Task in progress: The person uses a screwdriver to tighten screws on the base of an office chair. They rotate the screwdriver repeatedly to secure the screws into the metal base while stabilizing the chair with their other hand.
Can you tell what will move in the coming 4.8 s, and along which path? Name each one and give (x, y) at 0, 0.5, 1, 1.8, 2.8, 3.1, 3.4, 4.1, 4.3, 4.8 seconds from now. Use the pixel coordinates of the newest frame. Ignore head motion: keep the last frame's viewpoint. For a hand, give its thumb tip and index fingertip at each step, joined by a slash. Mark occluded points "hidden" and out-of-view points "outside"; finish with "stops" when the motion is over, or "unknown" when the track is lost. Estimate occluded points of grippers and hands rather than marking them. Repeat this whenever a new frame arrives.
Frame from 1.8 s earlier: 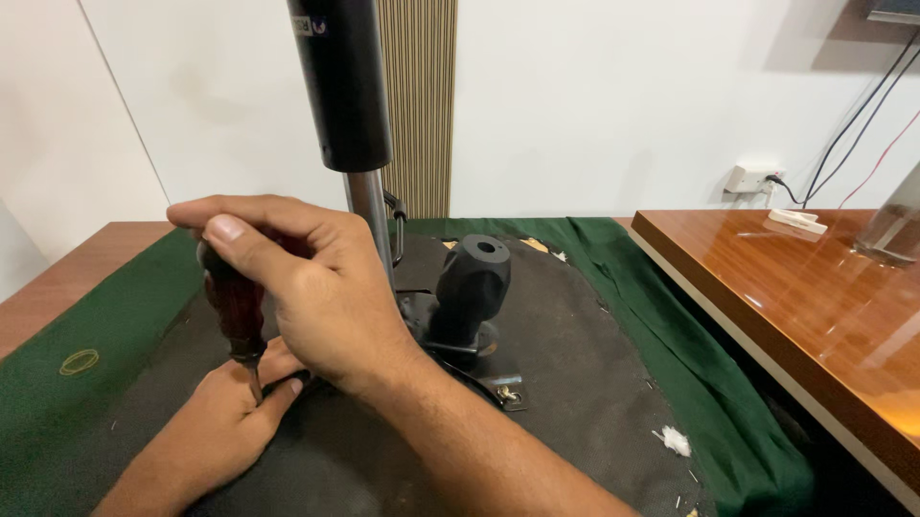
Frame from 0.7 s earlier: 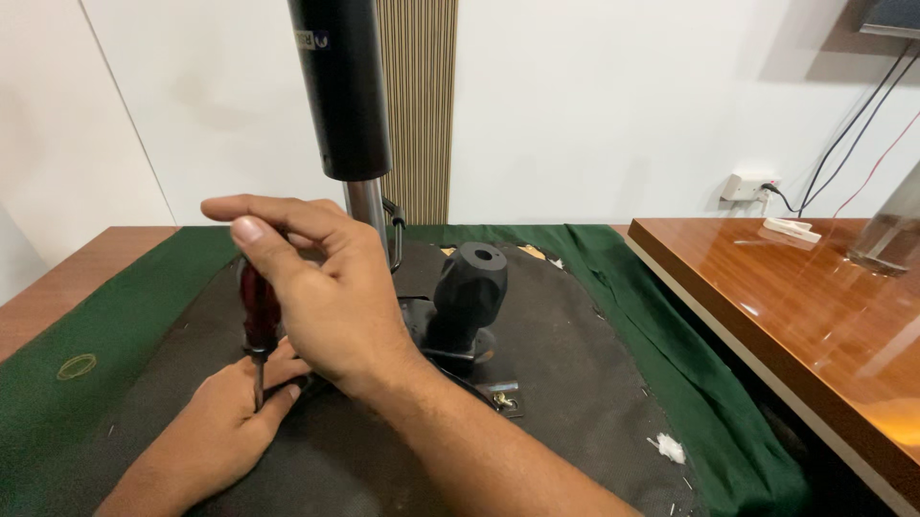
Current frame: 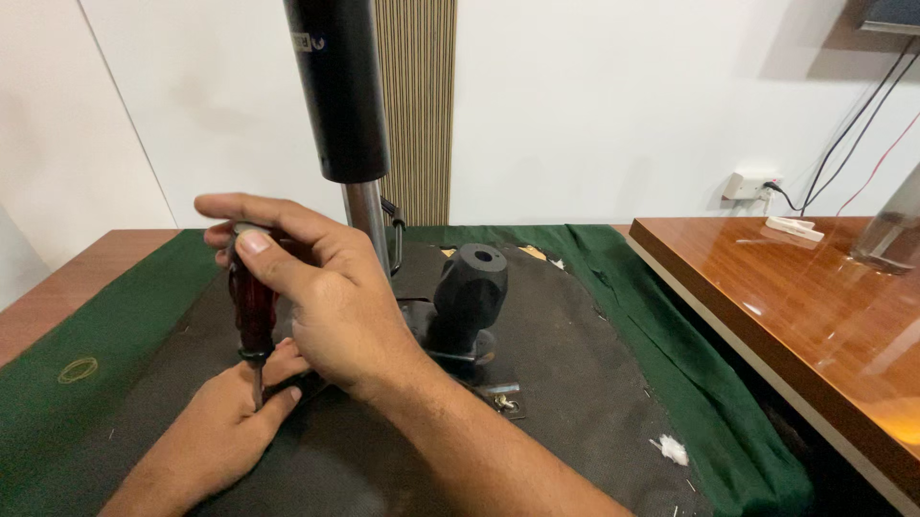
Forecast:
red-handled screwdriver: (254, 312) (265, 312) (256, 312) (276, 312) (274, 313) (261, 315) (265, 314) (275, 311) (268, 313) (267, 316)
right hand: (233, 226)/(203, 206) (242, 241)/(230, 211) (220, 247)/(243, 226) (259, 229)/(234, 209) (245, 231)/(241, 226) (234, 234)/(218, 227) (239, 231)/(219, 221) (260, 225)/(253, 224) (243, 225)/(227, 215) (228, 231)/(232, 226)

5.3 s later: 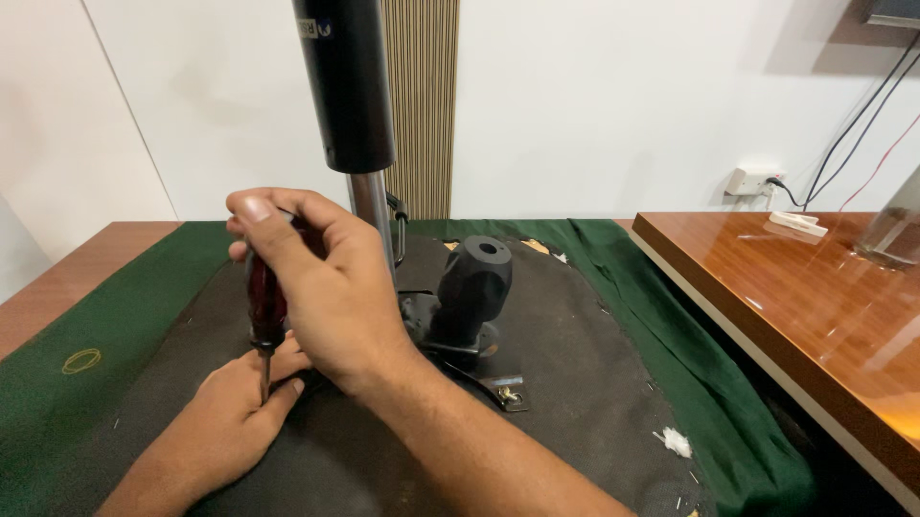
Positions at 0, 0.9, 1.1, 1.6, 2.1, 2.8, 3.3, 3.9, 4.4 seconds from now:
left hand: (299, 382)/(323, 349) (302, 383)/(325, 348) (302, 385)/(329, 346) (297, 383)/(323, 346) (304, 381)/(308, 363) (302, 382)/(302, 370) (302, 382)/(322, 351) (303, 382)/(320, 351) (301, 385)/(325, 344)
right hand: (249, 204)/(230, 209) (240, 228)/(227, 217) (276, 204)/(225, 215) (247, 216)/(225, 216) (224, 227)/(218, 225) (224, 220)/(220, 229) (246, 208)/(243, 219) (243, 210)/(233, 230) (296, 189)/(244, 205)

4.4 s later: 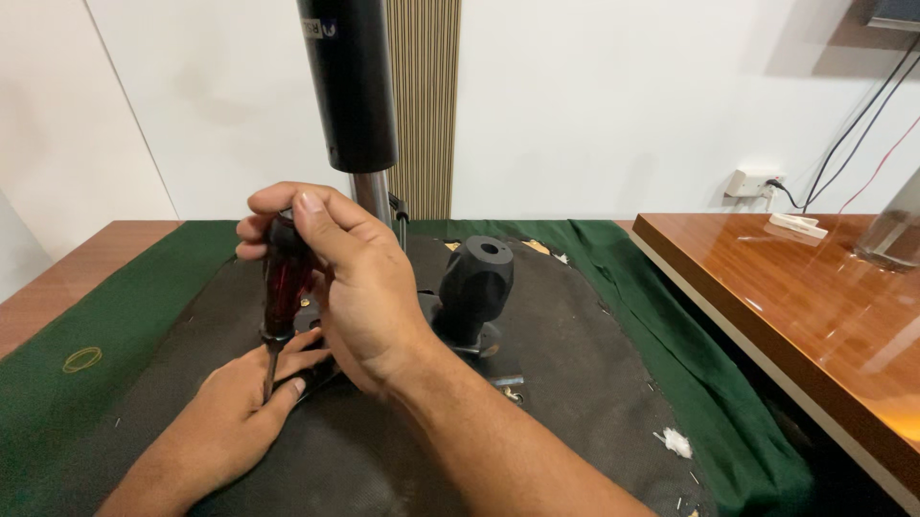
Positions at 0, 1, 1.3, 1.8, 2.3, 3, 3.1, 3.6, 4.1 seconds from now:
left hand: (303, 382)/(328, 342) (303, 385)/(324, 345) (303, 383)/(323, 344) (303, 383)/(325, 347) (309, 380)/(327, 351) (304, 383)/(305, 370) (308, 384)/(319, 363) (307, 380)/(330, 341) (307, 382)/(323, 329)
right hand: (302, 186)/(250, 202) (260, 211)/(267, 212) (295, 192)/(240, 192) (261, 205)/(233, 202) (250, 212)/(239, 215) (244, 214)/(241, 217) (243, 213)/(238, 211) (252, 210)/(242, 205) (294, 203)/(249, 188)

